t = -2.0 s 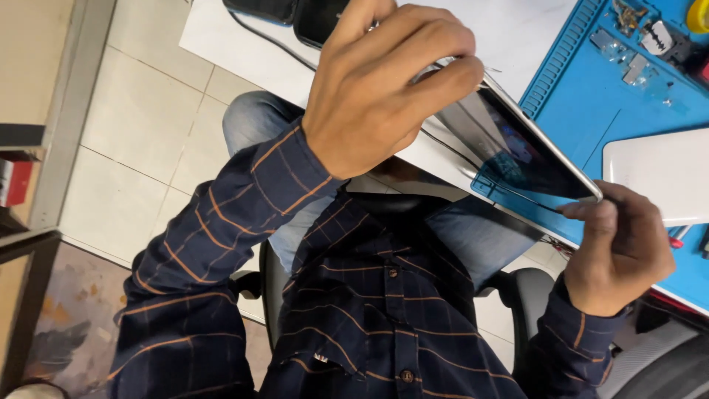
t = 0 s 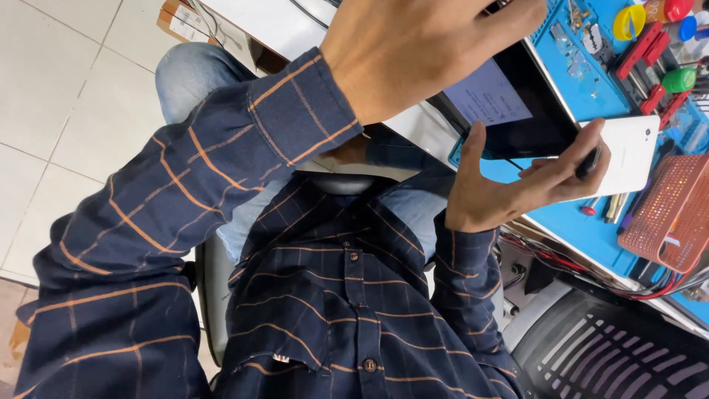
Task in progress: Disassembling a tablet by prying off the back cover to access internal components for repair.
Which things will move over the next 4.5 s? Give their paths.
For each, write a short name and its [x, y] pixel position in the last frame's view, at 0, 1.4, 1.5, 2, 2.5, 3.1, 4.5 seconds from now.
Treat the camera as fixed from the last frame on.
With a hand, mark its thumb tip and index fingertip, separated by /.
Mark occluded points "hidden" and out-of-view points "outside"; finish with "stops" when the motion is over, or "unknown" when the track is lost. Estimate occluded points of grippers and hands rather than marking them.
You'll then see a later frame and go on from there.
tablet with silver frame: [504, 98] [516, 110] [517, 107] [526, 99] [527, 94] [565, 84] [552, 100]
curved metal tweezers: hidden [496, 34] [499, 35] [511, 24] [504, 28] [552, 39] [541, 44]
black USB cable: [427, 116] [441, 111] [443, 109] [441, 108] outside [453, 88] [447, 90]
right hand: [480, 121]/[598, 130] [518, 127]/[585, 138] [517, 130]/[586, 139] [521, 125]/[590, 133] [610, 130]/[601, 111] [533, 125]/[626, 122] [509, 128]/[599, 152]

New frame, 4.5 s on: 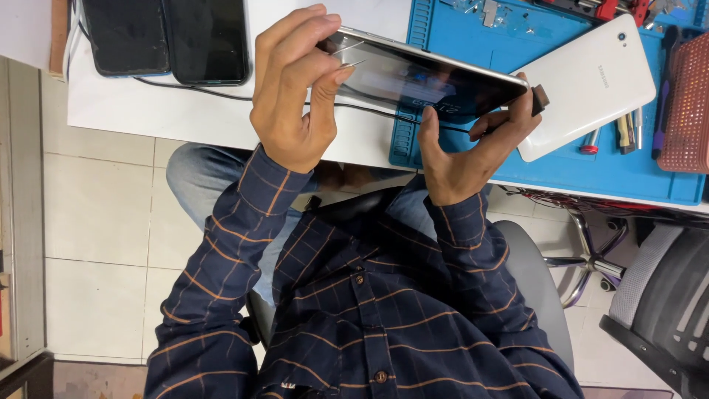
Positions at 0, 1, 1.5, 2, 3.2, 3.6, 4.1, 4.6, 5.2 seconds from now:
tablet with silver frame: [421, 81] [416, 83] [415, 94] [430, 82] [441, 68] [452, 48] [437, 53] [443, 51] [451, 59]
curved metal tweezers: [339, 58] [333, 70] [340, 43] [355, 22] outside outside outside outside [382, 0]
black USB cable: [349, 106] [239, 101] [342, 129] [341, 125] [343, 111] [351, 112] [354, 119] [363, 113] [360, 106]
left hand: [332, 67]/[343, 60] [331, 76]/[334, 73] [342, 49]/[345, 53] [367, 27]/[368, 34] outside/[380, 5] outside outside outside [386, 0]/[377, 10]
right hand: [430, 111]/[523, 98] [433, 110]/[524, 91] [473, 157]/[474, 132] [475, 145]/[478, 116] [481, 144]/[485, 123] [509, 118]/[507, 96] [512, 114]/[510, 96] [520, 89]/[514, 79] [519, 102]/[503, 88]

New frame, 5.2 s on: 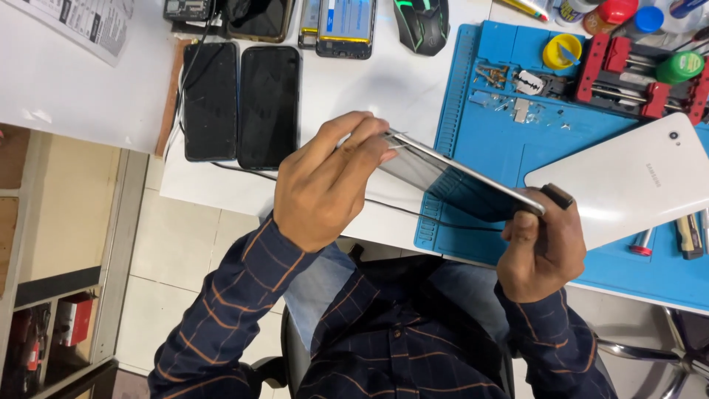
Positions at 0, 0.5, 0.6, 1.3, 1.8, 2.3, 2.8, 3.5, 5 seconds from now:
tablet with silver frame: [456, 180] [455, 183] [454, 183] [457, 180] [456, 179] [454, 176] [455, 174] [452, 181] [473, 286]
curved metal tweezers: [388, 141] [387, 142] [387, 142] [390, 140] [391, 137] [394, 130] [396, 127] [388, 139] [330, 130]
black USB cable: [379, 204] [370, 199] [371, 198] [376, 198] [378, 201] [377, 203] [375, 204] [378, 202] [302, 223]
left hand: [391, 142]/[384, 147] [391, 137]/[383, 141] [390, 139]/[383, 144] [386, 135]/[387, 145] [399, 140]/[386, 141] [404, 133]/[392, 130] [400, 134]/[388, 130] [395, 145]/[384, 142] [420, 275]/[415, 255]
right hand: [530, 218]/[519, 197] [524, 221]/[515, 203] [524, 222]/[515, 203] [524, 222]/[515, 202] [529, 217]/[520, 198] [533, 211]/[528, 193] [521, 206]/[529, 188] [511, 212]/[521, 188] [538, 322]/[541, 292]

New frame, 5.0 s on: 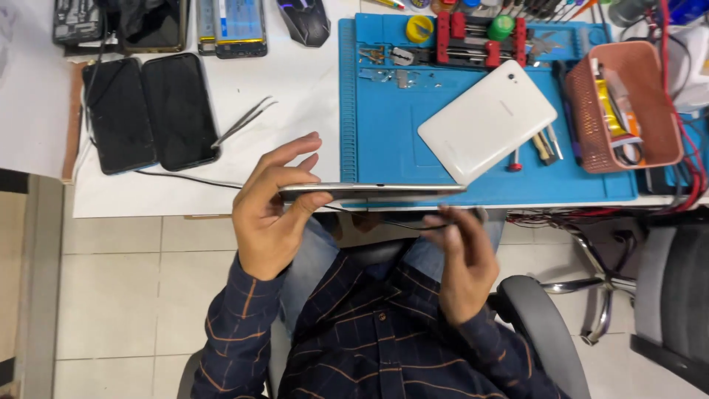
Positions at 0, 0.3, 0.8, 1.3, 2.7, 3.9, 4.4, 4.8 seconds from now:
tablet with silver frame: [372, 192] [403, 192] [407, 148] [410, 150] [420, 176] [466, 154] [466, 148] [461, 148]
white tablet back cover: [487, 122] [487, 122] [487, 122] [487, 122] [489, 116] [633, 137] [631, 92] [631, 92]
black USB cable: [222, 184] [250, 203] stops
left hand: [327, 192]/[322, 180] [360, 191]/[352, 180] [361, 145]/[359, 139] [342, 146]/[345, 155] [379, 188]/[372, 182] [427, 159]/[419, 157] [428, 154]/[418, 148] [426, 161]/[419, 153]
right hand: [447, 232]/[445, 210] [532, 231]/[534, 207] [454, 144]/[455, 134] [455, 150]/[456, 136] [498, 182]/[468, 133] [691, 108]/[660, 74] [596, 126]/[591, 112] [517, 128]/[519, 121]

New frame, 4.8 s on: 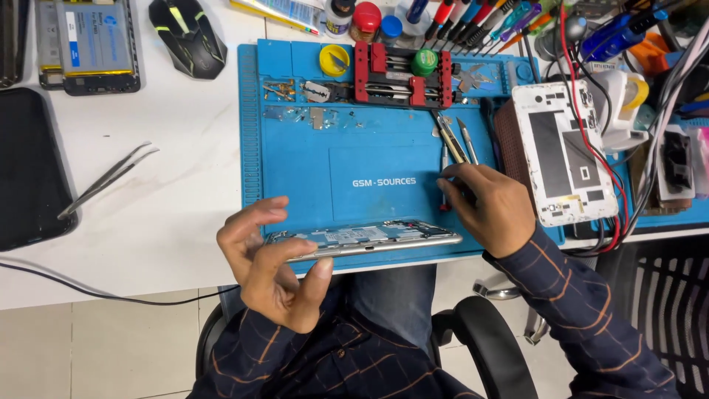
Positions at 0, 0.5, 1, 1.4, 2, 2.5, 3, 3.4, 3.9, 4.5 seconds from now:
tablet with silver frame: [363, 239] [365, 218] [370, 224] [366, 221] [366, 202] [369, 208] [373, 204] [369, 205] [374, 207] [370, 201]
silver craft knife: [468, 142] [464, 137] [470, 140] [497, 127] [500, 185] [481, 248] [445, 266] [440, 257] [418, 283] [424, 271]
left hand: [320, 259]/[312, 246] [318, 231]/[310, 220] [314, 239]/[311, 225] [310, 229]/[316, 218] [314, 196]/[311, 193] [316, 214]/[315, 208] [321, 208]/[318, 203] [321, 209]/[317, 202] [320, 214]/[317, 206] [315, 210]/[317, 200]
right hand: [442, 184]/[445, 175] [474, 158]/[469, 154] [478, 147]/[479, 127] [504, 134]/[492, 114] [523, 205]/[495, 178] [405, 243]/[420, 224] [358, 242]/[384, 225] [354, 238]/[373, 224] [349, 239]/[369, 229] [351, 235]/[371, 223]

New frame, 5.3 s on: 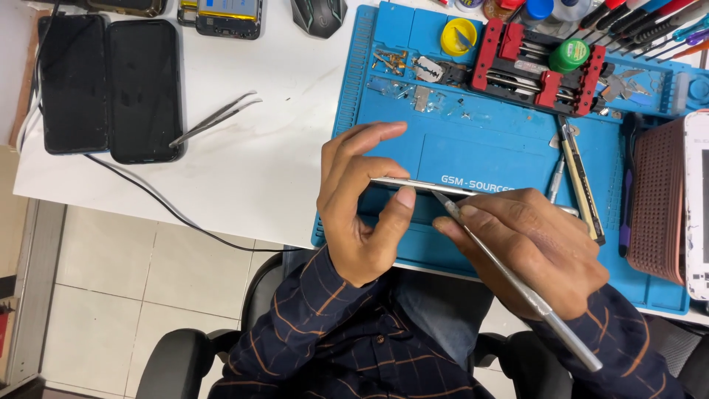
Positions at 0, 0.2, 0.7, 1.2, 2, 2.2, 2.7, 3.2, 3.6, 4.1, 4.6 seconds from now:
tablet with silver frame: [465, 196] [470, 201] [471, 224] [432, 212] [443, 198] [438, 199] [422, 170] [433, 189] [429, 172] stops
silver craft knife: [518, 285] [551, 294] [635, 195] [523, 186] stops
small blue pry pick: [463, 39] [463, 39] [463, 39] [463, 39] [463, 39] [463, 39] [460, 39] [454, 31] [456, 32] [459, 25] [454, 29]
left hand: [406, 191]/[407, 178] [405, 195]/[406, 183] [399, 216]/[401, 206] [367, 224]/[364, 209] [387, 213]/[387, 196] [382, 222]/[386, 205] [383, 195]/[385, 190] [403, 231]/[393, 201] [388, 204]/[388, 190] stops
right hand: [434, 226]/[466, 217] [448, 239]/[482, 225] [574, 209]/[608, 265] [510, 205]/[547, 237] [520, 80]/[526, 89] [472, 51]/[479, 40] [475, 55]/[478, 45] [468, 53]/[477, 35] [473, 48]/[463, 32] [475, 38]/[469, 22] [469, 38]/[462, 24]

